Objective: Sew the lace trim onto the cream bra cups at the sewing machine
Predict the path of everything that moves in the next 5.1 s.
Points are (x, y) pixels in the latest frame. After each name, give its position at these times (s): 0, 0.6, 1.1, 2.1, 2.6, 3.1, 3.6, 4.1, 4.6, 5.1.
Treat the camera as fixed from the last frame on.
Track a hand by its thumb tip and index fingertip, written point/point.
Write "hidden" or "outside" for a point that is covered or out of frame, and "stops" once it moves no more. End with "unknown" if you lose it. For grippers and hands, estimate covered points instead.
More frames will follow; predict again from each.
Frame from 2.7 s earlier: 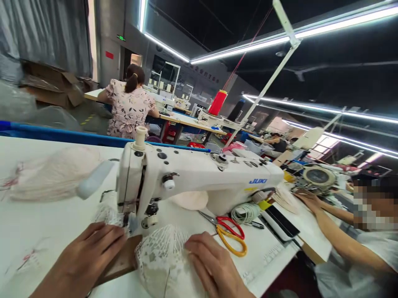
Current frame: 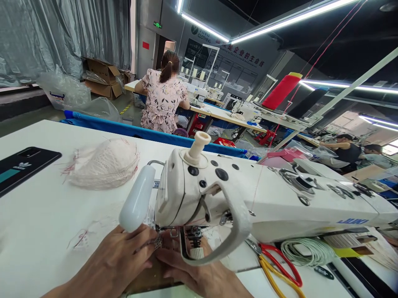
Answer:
left hand: (154, 247)/(152, 253) (152, 242)/(158, 254) (149, 246)/(150, 252) (151, 247)/(151, 265) (150, 244)/(150, 264) (151, 243)/(152, 259) (150, 242)/(151, 260) (150, 241)/(156, 256) (150, 243)/(157, 256) (151, 239)/(156, 255)
right hand: (163, 274)/(159, 258) (163, 276)/(158, 260) (162, 282)/(158, 253) (171, 252)/(166, 241) (168, 259)/(164, 249) (168, 262)/(164, 249) (170, 261)/(166, 251) (170, 264)/(165, 251) (169, 264)/(164, 247) (159, 285)/(157, 261)

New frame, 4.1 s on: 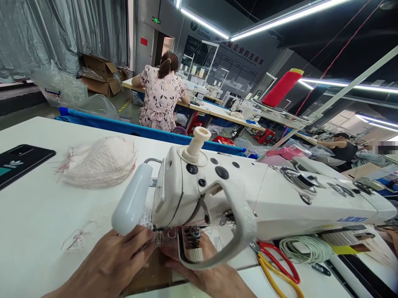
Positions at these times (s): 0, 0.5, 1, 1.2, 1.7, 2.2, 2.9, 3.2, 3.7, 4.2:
cream lace bra cup piece: (158, 236) (158, 236) (158, 237) (159, 236) (155, 229) (148, 234) (158, 234) stops
left hand: (148, 241)/(153, 256) (148, 243)/(155, 257) (149, 239)/(154, 255) (150, 242)/(153, 257) (151, 247)/(150, 250) (135, 255)/(137, 277) (146, 251)/(157, 253) (145, 251)/(160, 250) (145, 251)/(155, 259) (149, 251)/(157, 256)
right hand: (168, 264)/(163, 250) (167, 264)/(162, 246) (157, 286)/(155, 261) (155, 285)/(154, 257) (154, 285)/(153, 257) (157, 285)/(153, 259) (167, 263)/(163, 250) (168, 256)/(164, 246) stops

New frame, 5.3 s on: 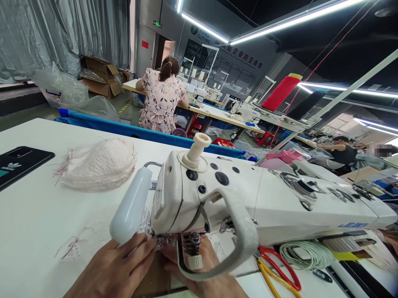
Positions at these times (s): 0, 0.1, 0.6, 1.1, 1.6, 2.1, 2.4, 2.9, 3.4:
cream lace bra cup piece: (159, 240) (159, 240) (159, 240) (159, 240) (159, 241) (159, 240) (157, 240) (143, 247) (154, 241)
left hand: (144, 259)/(152, 265) (145, 260)/(154, 262) (145, 259)/(149, 271) (149, 250)/(141, 272) (150, 249)/(148, 269) (152, 251)/(155, 254) (146, 251)/(151, 262) (130, 288)/(124, 294) (143, 258)/(153, 265)
right hand: (165, 264)/(162, 260) (166, 264)/(162, 258) (166, 264)/(161, 254) (166, 263)/(161, 251) (162, 263)/(161, 252) (157, 279)/(154, 259) (154, 283)/(155, 252) (152, 284)/(153, 254) (154, 285)/(154, 257)

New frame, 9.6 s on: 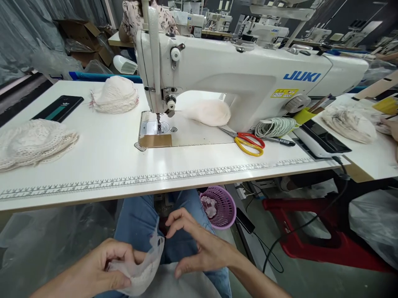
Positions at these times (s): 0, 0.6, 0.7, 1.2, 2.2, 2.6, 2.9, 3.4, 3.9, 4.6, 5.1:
cream lace bra cup piece: (139, 269) (131, 271) (131, 272) (131, 265) (136, 261) (143, 257) (143, 257) (148, 255) (151, 252) (151, 248) (153, 252)
left hand: (134, 281)/(131, 279) (119, 275)/(102, 273) (122, 275)/(106, 272) (124, 268)/(114, 279) (131, 263)/(123, 270) (140, 256)/(130, 264) (144, 251)/(130, 261) (146, 256)/(138, 262) (147, 252)/(147, 255) (151, 243)/(153, 249) (153, 243)/(154, 254)
right hand: (168, 289)/(164, 242) (158, 269)/(167, 257) (156, 278)/(151, 242) (147, 293)/(154, 267) (155, 287)/(159, 261) (158, 278)/(158, 258) (152, 266)/(156, 259) (148, 264)/(157, 253) (155, 258)/(163, 253) (151, 257)/(159, 250) (156, 264)/(164, 252)

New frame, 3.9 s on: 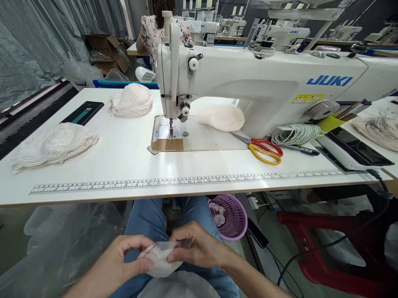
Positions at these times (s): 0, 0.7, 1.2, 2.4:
left hand: (156, 258)/(156, 260) (161, 249)/(162, 255) (163, 248)/(163, 260) (172, 256)/(170, 265)

